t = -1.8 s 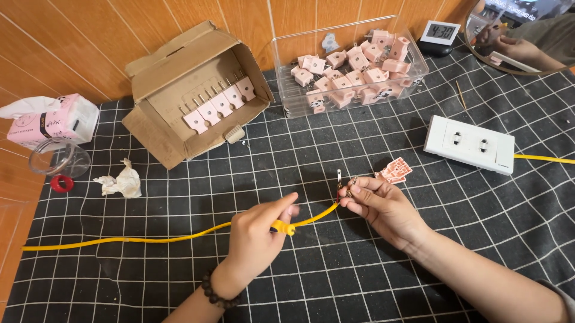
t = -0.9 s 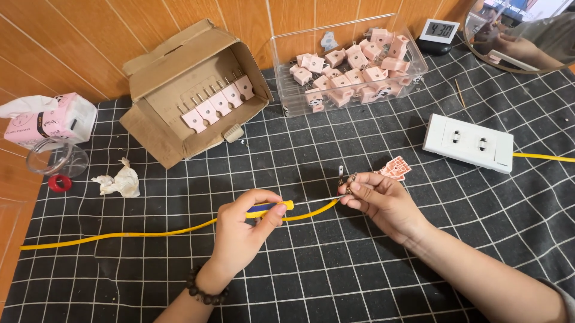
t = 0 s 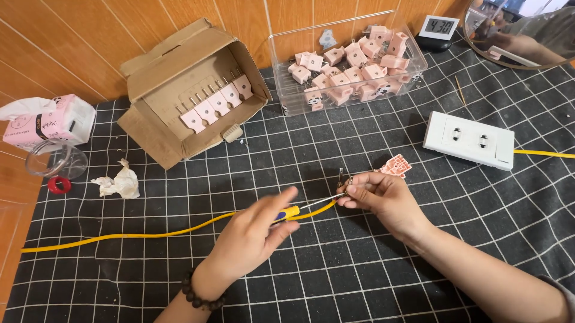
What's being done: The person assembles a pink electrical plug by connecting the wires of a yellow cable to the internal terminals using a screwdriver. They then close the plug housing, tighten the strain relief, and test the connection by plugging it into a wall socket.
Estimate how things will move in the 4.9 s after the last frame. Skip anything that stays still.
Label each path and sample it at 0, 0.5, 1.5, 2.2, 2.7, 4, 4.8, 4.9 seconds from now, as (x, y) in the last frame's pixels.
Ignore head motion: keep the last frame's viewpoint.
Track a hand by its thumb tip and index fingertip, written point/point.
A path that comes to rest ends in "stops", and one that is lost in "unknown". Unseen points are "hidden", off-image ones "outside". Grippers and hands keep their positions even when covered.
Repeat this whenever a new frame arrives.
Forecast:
yellow-handled screwdriver: (290, 212) (295, 211) (297, 215) (301, 208) (273, 193) (267, 185) stops
left hand: (294, 228)/(292, 191) (291, 217)/(292, 206) (291, 220)/(301, 218) (293, 214)/(298, 206) (269, 196)/(273, 188) (284, 199)/(283, 197) (296, 212)/(299, 200) (299, 216)/(301, 206)
right hand: (350, 190)/(348, 187) (350, 191)/(347, 188) (348, 193)/(345, 193) (347, 197)/(343, 194) (346, 192)/(346, 190) (396, 159)/(384, 150) (378, 176)/(397, 155) (385, 173)/(392, 154)

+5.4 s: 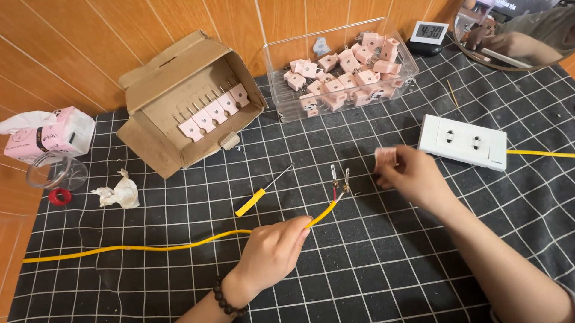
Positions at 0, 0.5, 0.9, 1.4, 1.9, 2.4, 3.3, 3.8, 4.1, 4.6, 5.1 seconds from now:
yellow cable: (189, 245) (188, 257) (190, 257) (190, 258) (190, 259) (190, 255) (191, 263) (191, 248) (190, 269) (180, 251) (192, 255)
pink plug housing base: (385, 158) (353, 185) (347, 188) (347, 190) (347, 196) (345, 196) (341, 205) (353, 190) (358, 190) (364, 189) (356, 202)
left hand: (305, 230)/(307, 224) (306, 234)/(324, 219) (312, 238)/(329, 223) (313, 238)/(329, 222) (316, 242)/(335, 226) (326, 245)/(337, 222) (337, 195)/(338, 187) (340, 219)/(333, 226) (343, 211)/(343, 234) (326, 175)/(330, 179) (387, 174)/(393, 164)
right hand: (382, 166)/(379, 167) (347, 197)/(335, 173) (346, 203)/(332, 175) (343, 199)/(329, 181) (342, 197)/(325, 193) (342, 197)/(326, 194) (330, 207)/(320, 210) (351, 187)/(334, 189) (357, 188)/(340, 187) (362, 189)/(345, 189) (354, 205)/(338, 204)

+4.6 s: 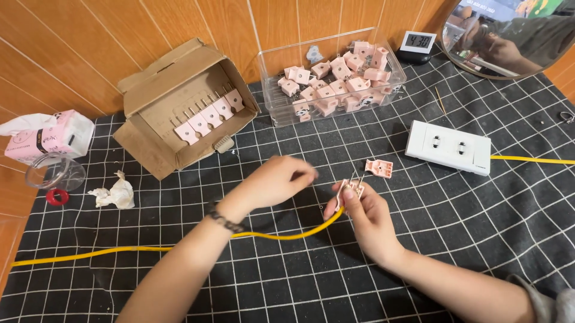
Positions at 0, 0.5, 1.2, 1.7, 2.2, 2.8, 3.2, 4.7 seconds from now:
yellow cable: (171, 249) (182, 252) (180, 262) (175, 261) (177, 262) (179, 262) (180, 260) (178, 254)
pink plug housing base: (349, 191) (341, 203) (332, 204) (329, 204) (335, 204) (331, 208) (330, 205) (321, 282)
pink plug housing cover: (379, 168) (380, 171) (292, 201) (290, 208) (321, 203) (327, 204) (325, 203) (319, 278)
left hand: (315, 178)/(320, 182) (376, 177)/(382, 168) (283, 198)/(285, 180) (292, 226)/(302, 193) (322, 222)/(325, 203) (324, 218)/(329, 201) stops
right hand: (347, 190)/(332, 191) (338, 205)/(324, 205) (328, 203)/(315, 209) (325, 202)/(313, 209) (327, 202)/(315, 205) (328, 206)/(315, 207) (333, 209)/(317, 206) (315, 292)/(298, 277)

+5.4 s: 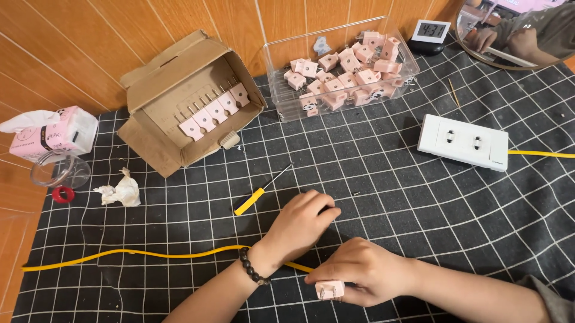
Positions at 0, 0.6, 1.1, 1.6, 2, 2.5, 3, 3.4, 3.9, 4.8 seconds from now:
pink plug housing base: (330, 290) (331, 280) (332, 269) (334, 225) (337, 204) (331, 214) (298, 192) (306, 200) (325, 213) (341, 192)
pink plug housing cover: (330, 286) (331, 277) (332, 268) (334, 225) (337, 204) (330, 215) (298, 193) (306, 201) (323, 215) (341, 193)
small metal screw: (356, 193) hidden hidden hidden (318, 209) hidden hidden hidden hidden hidden
left hand: (330, 216)/(336, 211) (343, 219)/(357, 204) (293, 220)/(312, 205) (302, 212)/(301, 201) (317, 214)/(320, 207) (328, 224)/(316, 208) (303, 196)/(300, 186) (311, 204)/(310, 189) (325, 220)/(325, 198) (272, 195)/(267, 173)
right hand: (328, 293)/(307, 280) (326, 286)/(309, 271) (322, 284)/(310, 266) (322, 240)/(313, 223) (324, 214)/(321, 195) (326, 231)/(326, 186) (322, 233)/(328, 169) (325, 218)/(322, 215) (328, 205)/(320, 206) (332, 207)/(336, 200)

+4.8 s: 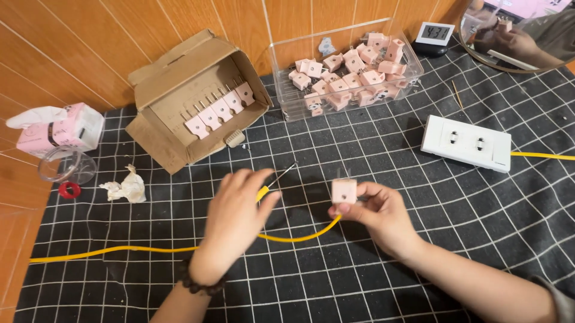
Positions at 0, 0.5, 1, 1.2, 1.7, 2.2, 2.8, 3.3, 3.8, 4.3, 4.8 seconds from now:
yellow-handled screwdriver: (263, 191) (267, 174) (300, 198) (296, 201) (299, 203) (290, 198) (310, 210) (304, 205) (317, 209) (315, 201) (325, 199)
yellow cable: (190, 249) (190, 231) stops
pink plug housing base: (344, 192) (352, 173) (351, 173) (351, 173) (349, 176) (346, 177) stops
pink plug housing cover: (344, 193) (352, 174) (350, 174) (350, 174) (347, 177) (344, 178) stops
left hand: (276, 194)/(271, 172) (257, 179)/(266, 171) (302, 209)/(301, 194) (298, 206)/(294, 199) (299, 204)/(296, 201) (282, 191)/(285, 202) (315, 220)/(310, 220) (306, 212)/(297, 198) (314, 216)/(323, 211) (317, 204)/(305, 210) (312, 209)/(318, 223)
right hand: (335, 207)/(340, 199) (345, 185)/(348, 181) (346, 184)/(348, 181) (347, 185)/(350, 182) (345, 190)/(348, 183) (343, 192)/(346, 183) stops

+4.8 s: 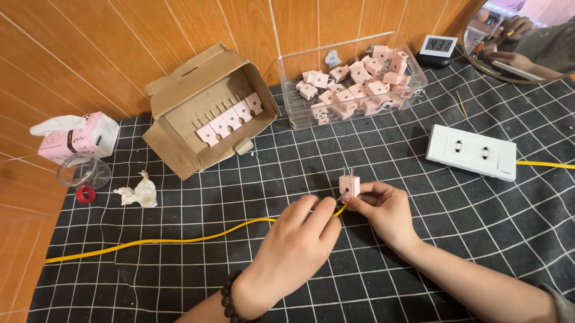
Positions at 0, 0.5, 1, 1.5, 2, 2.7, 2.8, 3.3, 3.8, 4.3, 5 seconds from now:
yellow-handled screwdriver: (331, 205) (323, 206) (323, 206) (324, 209) (327, 215) (324, 208) (331, 203) (286, 174) (276, 176) stops
yellow cable: (200, 239) (199, 238) (199, 240) (199, 239) (199, 238) (199, 237) (200, 238) (201, 231) (202, 230) (202, 250) (191, 253)
pink plug housing base: (349, 186) (351, 185) (350, 185) (350, 185) (350, 187) (349, 188) (350, 188) (357, 186) (350, 189) (354, 216) (337, 213)
pink plug housing cover: (347, 187) (348, 186) (348, 186) (348, 186) (348, 188) (346, 189) (347, 189) (356, 187) (349, 189) (354, 217) (337, 214)
left hand: (319, 215)/(324, 228) (338, 217)/(319, 186) (328, 214)/(318, 210) (332, 216)/(318, 217) (336, 224)/(321, 223) (326, 218)/(318, 208) (323, 214)/(330, 205) (286, 180)/(288, 171) (345, 262)/(349, 268) (344, 229)/(341, 195) (331, 227)/(339, 205)
right hand: (345, 199)/(347, 190) (346, 198)/(348, 189) (346, 198)/(348, 190) (346, 197)/(348, 190) (345, 201)/(349, 193) (343, 203)/(349, 195) (343, 203)/(349, 195) (344, 201)/(353, 187) (355, 199)/(343, 172) (357, 204)/(354, 219) (448, 177)/(461, 134)

